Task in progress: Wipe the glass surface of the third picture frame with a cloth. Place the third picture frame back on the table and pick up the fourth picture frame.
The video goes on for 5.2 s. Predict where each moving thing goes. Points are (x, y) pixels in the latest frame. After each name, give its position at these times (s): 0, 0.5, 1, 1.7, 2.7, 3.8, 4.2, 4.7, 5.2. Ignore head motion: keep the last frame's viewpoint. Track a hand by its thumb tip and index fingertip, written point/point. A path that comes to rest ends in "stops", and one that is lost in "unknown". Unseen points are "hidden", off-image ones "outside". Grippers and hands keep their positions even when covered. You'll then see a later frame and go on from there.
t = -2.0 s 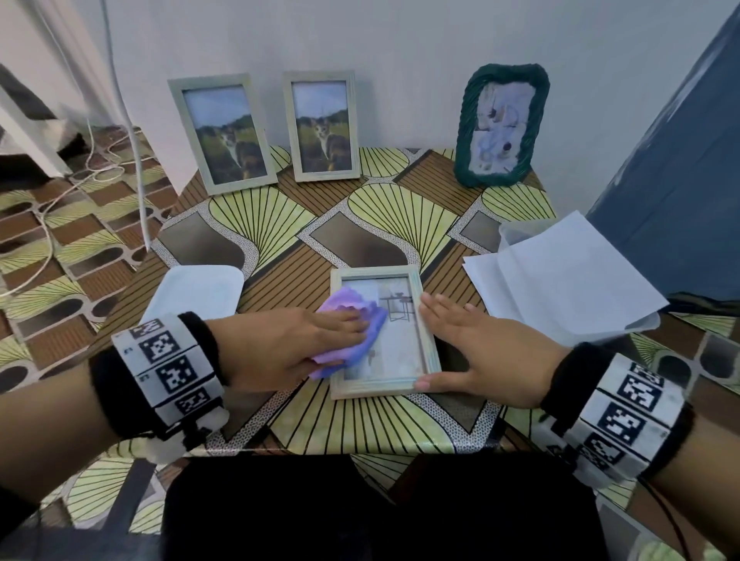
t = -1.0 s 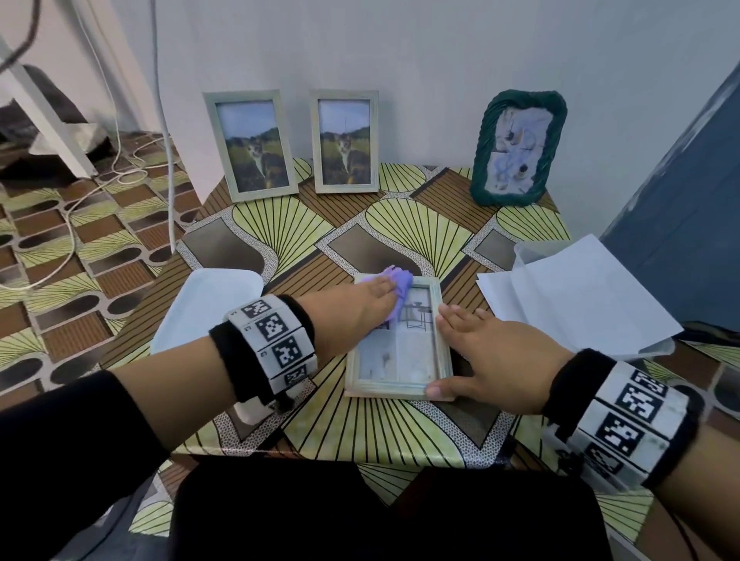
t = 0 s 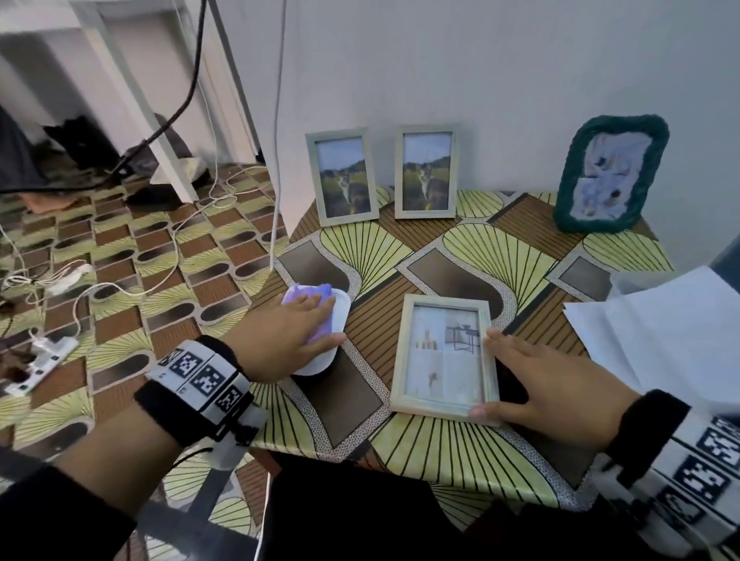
pale wooden frame with furniture photo: (445, 356) (457, 357) (488, 307) (513, 329) (521, 240) (516, 140) (505, 153) (509, 166) (516, 156)
left hand: (341, 336)/(335, 294) (423, 349)/(426, 330) (437, 322)/(444, 253) (461, 320)/(477, 321) (466, 243)/(475, 170) (484, 143)/(477, 108) (483, 167)/(472, 132) (485, 183)/(482, 135) (494, 138)/(487, 116)
right hand: (472, 406)/(477, 327) (482, 361)/(479, 349) (547, 316)/(541, 283) (558, 306)/(535, 305) (562, 226)/(583, 181) (553, 128)/(559, 91) (538, 144)/(542, 111) (536, 165)/(553, 129) (539, 143)/(570, 126)

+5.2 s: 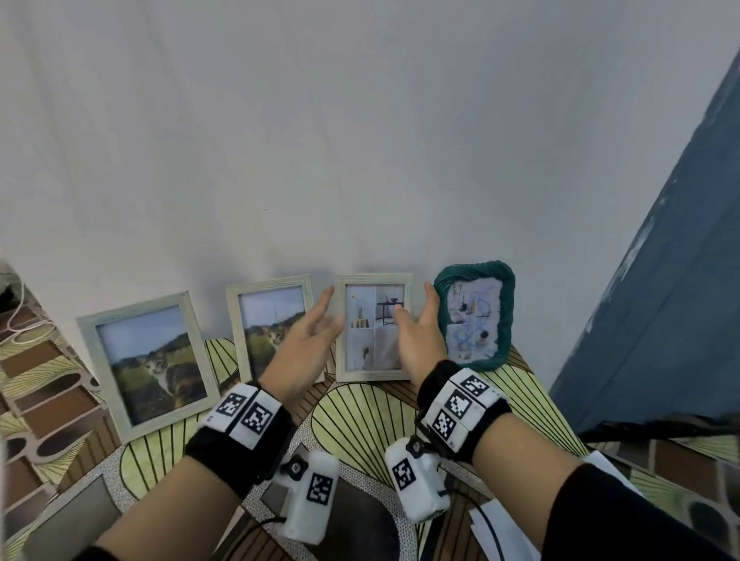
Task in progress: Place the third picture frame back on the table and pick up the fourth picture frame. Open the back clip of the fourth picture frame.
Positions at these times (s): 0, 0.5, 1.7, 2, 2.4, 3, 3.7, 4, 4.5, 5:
green woven-edge picture frame: (473, 317) (473, 317) (484, 273) (455, 341) (371, 544) outside outside outside outside outside
old photo with blue scribbles: (473, 318) (473, 318) (486, 274) (458, 341) (375, 540) outside outside outside hidden hidden
left hand: (345, 312)/(334, 279) (401, 276)/(403, 246) (438, 269)/(439, 213) (373, 357)/(355, 252) outside/(234, 473) outside outside outside outside/(331, 535) outside/(281, 560)
right hand: (399, 303)/(426, 277) (496, 274)/(489, 268) (541, 268)/(547, 229) (545, 335)/(557, 252) (478, 544)/(473, 441) outside/(418, 550) outside outside outside outside

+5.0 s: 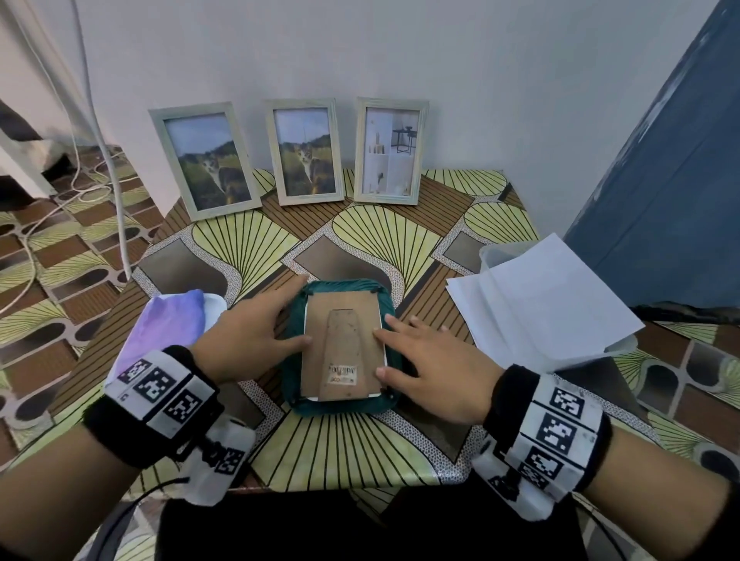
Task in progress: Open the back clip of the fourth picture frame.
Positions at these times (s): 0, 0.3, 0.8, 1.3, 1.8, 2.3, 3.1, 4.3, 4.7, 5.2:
left hand: (311, 336)/(308, 269) (313, 321)/(317, 271) (315, 292)/(318, 283) (317, 287)/(316, 279) (320, 280)/(315, 281) (323, 281)/(315, 284) (298, 409)/(313, 389) (301, 408)/(308, 388) (311, 403)/(325, 365) (315, 389)/(327, 365)
right hand: (378, 366)/(372, 324) (381, 310)/(377, 290) (375, 289)/(371, 286) (376, 281)/(373, 280) (376, 277)/(379, 284) (374, 274)/(374, 279) (396, 400)/(383, 389) (400, 398)/(384, 386) (394, 396)/(383, 387) (387, 378)/(394, 371)

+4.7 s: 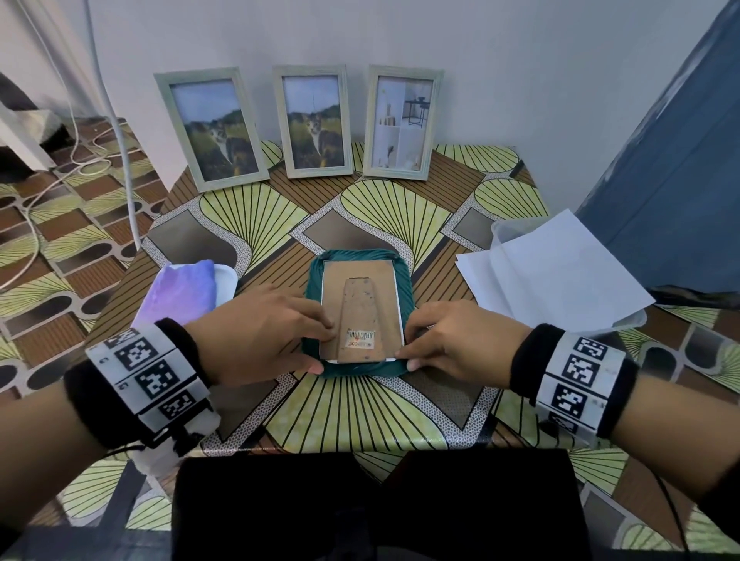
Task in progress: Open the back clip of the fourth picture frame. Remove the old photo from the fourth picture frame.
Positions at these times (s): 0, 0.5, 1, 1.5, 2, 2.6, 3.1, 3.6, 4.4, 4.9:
green woven-edge picture frame: (361, 312) (363, 317) (371, 315) stops
brown back board with stand: (361, 311) (363, 315) (367, 316) (367, 302) (269, 296) (272, 329) (288, 346) stops
left hand: (324, 370)/(336, 336) (328, 357)/(339, 335) (396, 328)/(374, 274) (362, 270)/(396, 256) (266, 269)/(296, 244) (296, 337)/(296, 295) (358, 300)/(352, 264) (362, 320)/(356, 275) (359, 320)/(349, 265) (360, 318)/(357, 256)
right hand: (404, 366)/(393, 358) (398, 348)/(405, 342) (406, 323)/(400, 270) (415, 321)/(403, 267) (415, 319)/(403, 266) (415, 318)/(396, 271) (413, 321)/(394, 274) (416, 320)/(398, 273) (415, 319)/(398, 274) (404, 319)/(399, 277)

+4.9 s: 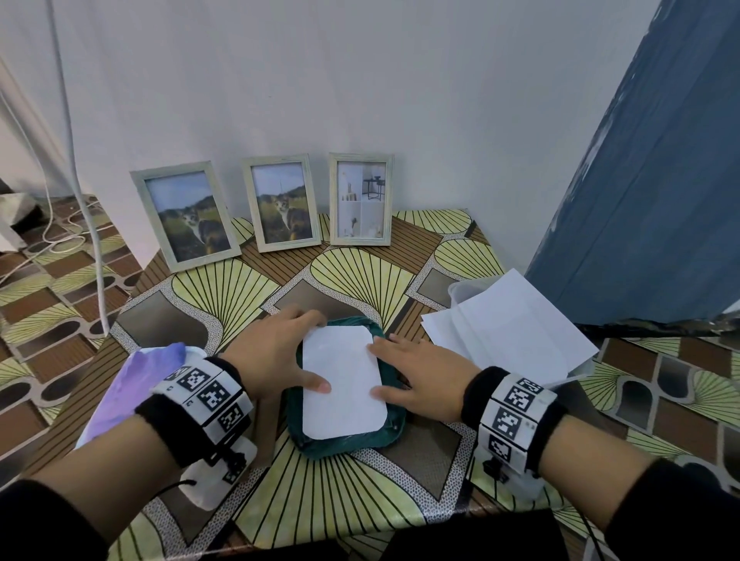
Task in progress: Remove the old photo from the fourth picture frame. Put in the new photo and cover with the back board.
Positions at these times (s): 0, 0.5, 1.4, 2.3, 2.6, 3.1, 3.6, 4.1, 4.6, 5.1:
old photo with blue scribbles: (343, 382) (341, 381) (386, 309) hidden hidden hidden hidden hidden hidden hidden
new photo with white back and rounded corners: hidden hidden hidden hidden hidden hidden (555, 324) (587, 259) (434, 311) (341, 381)
stack of white paper sheets: (510, 330) (510, 330) (509, 338) (509, 336) (512, 337) (512, 341) (506, 344) (508, 350) (515, 334) (515, 334)
left hand: (331, 389)/(326, 326) (330, 388)/(321, 329) (372, 303)/(372, 236) (434, 314)/(439, 310) (450, 275)/(440, 267) (500, 328)/(495, 281) (490, 332)/(487, 289) (481, 322)/(465, 268) (347, 294)/(331, 245) (308, 386)/(303, 332)
right hand: (374, 386)/(367, 342) (380, 350)/(372, 324) (492, 329)/(481, 305) (491, 342)/(475, 317) (484, 336)/(479, 306) (536, 342)/(553, 298) (566, 309)/(565, 301) (596, 247)/(593, 240) (443, 329)/(450, 287) (364, 393)/(372, 329)

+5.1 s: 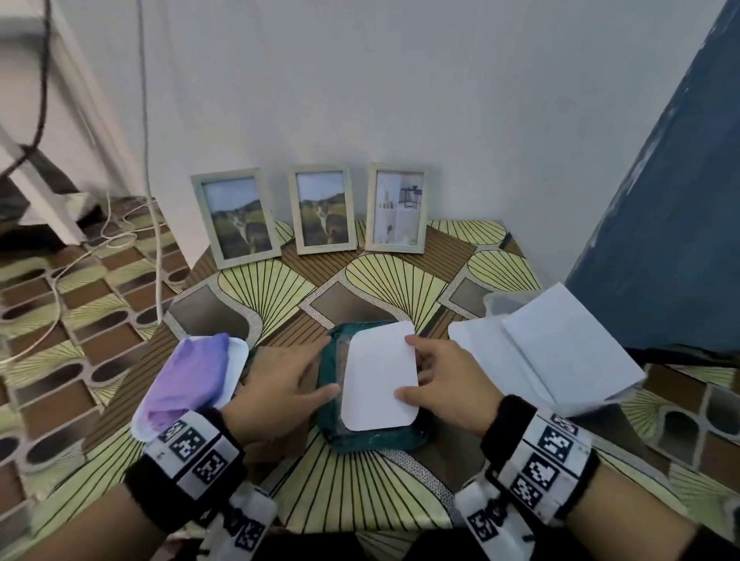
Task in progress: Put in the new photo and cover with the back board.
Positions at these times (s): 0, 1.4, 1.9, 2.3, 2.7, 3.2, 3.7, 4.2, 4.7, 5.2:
brown back board with stand: (275, 399) (276, 400) (305, 373) (349, 370) (371, 382) (368, 380) (375, 380) stops
new photo with white back and rounded corners: (379, 376) (368, 385) (369, 385) (387, 396) (387, 396) hidden hidden hidden hidden hidden
left hand: (342, 382)/(339, 331) (308, 409)/(304, 356) (295, 354)/(320, 337) (358, 354)/(361, 352) (394, 350)/(372, 367) (339, 447)/(350, 356) (363, 420)/(358, 354) (363, 429)/(360, 359) (360, 439)/(355, 360) (360, 435)/(355, 370)
right hand: (395, 394)/(405, 332) (390, 396)/(378, 357) (389, 390)/(379, 355) (405, 391)/(400, 353) (412, 393)/(400, 358) (413, 399)/(402, 356) (415, 411)/(402, 359) (416, 410)/(405, 360) (415, 404)/(406, 361) (410, 398)/(406, 362)

